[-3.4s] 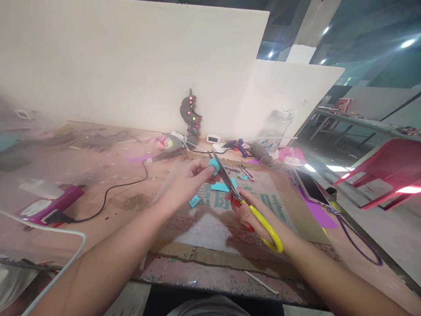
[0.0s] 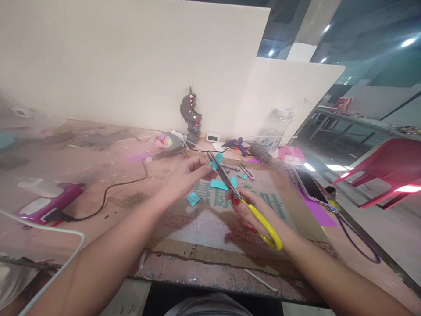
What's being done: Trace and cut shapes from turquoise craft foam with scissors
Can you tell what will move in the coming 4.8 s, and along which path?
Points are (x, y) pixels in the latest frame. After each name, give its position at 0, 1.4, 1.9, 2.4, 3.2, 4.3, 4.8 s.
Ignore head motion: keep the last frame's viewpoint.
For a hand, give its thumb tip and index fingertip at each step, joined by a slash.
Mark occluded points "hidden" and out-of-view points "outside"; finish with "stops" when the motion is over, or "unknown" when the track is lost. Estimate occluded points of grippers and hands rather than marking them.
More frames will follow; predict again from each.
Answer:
yellow and red handled scissors: (238, 195) (246, 184) (245, 187) (244, 187) (252, 187) (252, 186) (248, 180)
small turquoise foam shape: (214, 165) (184, 168) stops
turquoise foam offcut: hidden (214, 175) (214, 175) (214, 175) (278, 274) hidden hidden
left hand: (214, 165)/(209, 173) (189, 170)/(184, 174) unknown
right hand: (232, 201)/(228, 202) (242, 188)/(245, 181) (239, 191)/(246, 185) (239, 192)/(246, 186) (247, 188)/(252, 184) (247, 188)/(251, 183) (237, 188)/(238, 175)

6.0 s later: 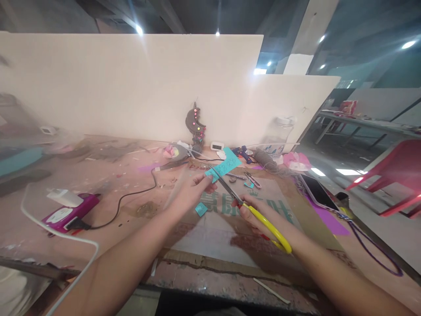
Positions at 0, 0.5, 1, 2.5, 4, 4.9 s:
yellow and red handled scissors: (242, 203) (242, 203) (248, 194) (242, 206) stops
turquoise foam strip: (225, 165) (223, 165) (224, 197) stops
small turquoise foam square: hidden hidden (196, 164) (210, 169) (215, 174) (214, 175)
left hand: (216, 176)/(215, 185) (216, 177)/(215, 185) (200, 169)/(198, 176) (211, 170)/(209, 179) (218, 176)/(215, 184) (219, 177)/(216, 183)
right hand: (238, 206)/(235, 211) (236, 203)/(235, 210) (250, 193)/(240, 200) (235, 209)/(231, 207) (238, 212)/(232, 210) (240, 211)/(233, 210)

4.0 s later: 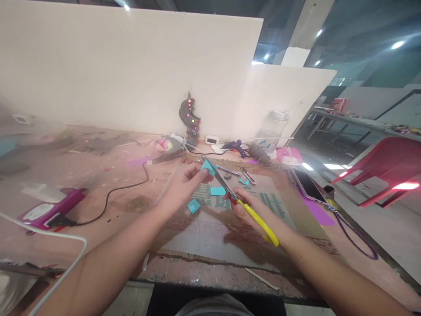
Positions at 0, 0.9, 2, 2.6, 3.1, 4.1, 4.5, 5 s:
left hand: (212, 170)/(209, 177) (213, 171)/(210, 177) (215, 172)/(212, 178) (215, 172)/(212, 179) (215, 171)/(211, 180) (212, 171)/(208, 178) (207, 169)/(206, 175) (203, 167)/(202, 175)

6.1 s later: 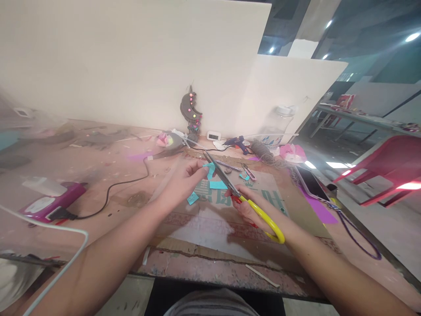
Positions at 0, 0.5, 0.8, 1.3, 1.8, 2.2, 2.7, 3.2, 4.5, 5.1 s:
left hand: (210, 168)/(207, 176) (210, 168)/(207, 176) (211, 168)/(208, 176) (208, 165)/(206, 173) (215, 168)/(212, 174) (214, 169)/(212, 174) (220, 171)/(215, 179) (218, 169)/(213, 178) (214, 167)/(205, 175) (213, 166)/(205, 175)

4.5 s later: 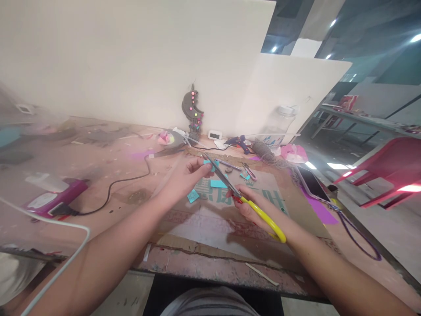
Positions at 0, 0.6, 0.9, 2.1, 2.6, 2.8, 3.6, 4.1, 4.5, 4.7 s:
left hand: (215, 165)/(206, 174) (215, 165)/(206, 173) (214, 163)/(207, 173) (222, 171)/(216, 180) (218, 169)/(214, 178) (217, 168)/(213, 177) (211, 164)/(208, 170) (210, 162)/(209, 169) (215, 166)/(212, 171) (221, 170)/(218, 175)

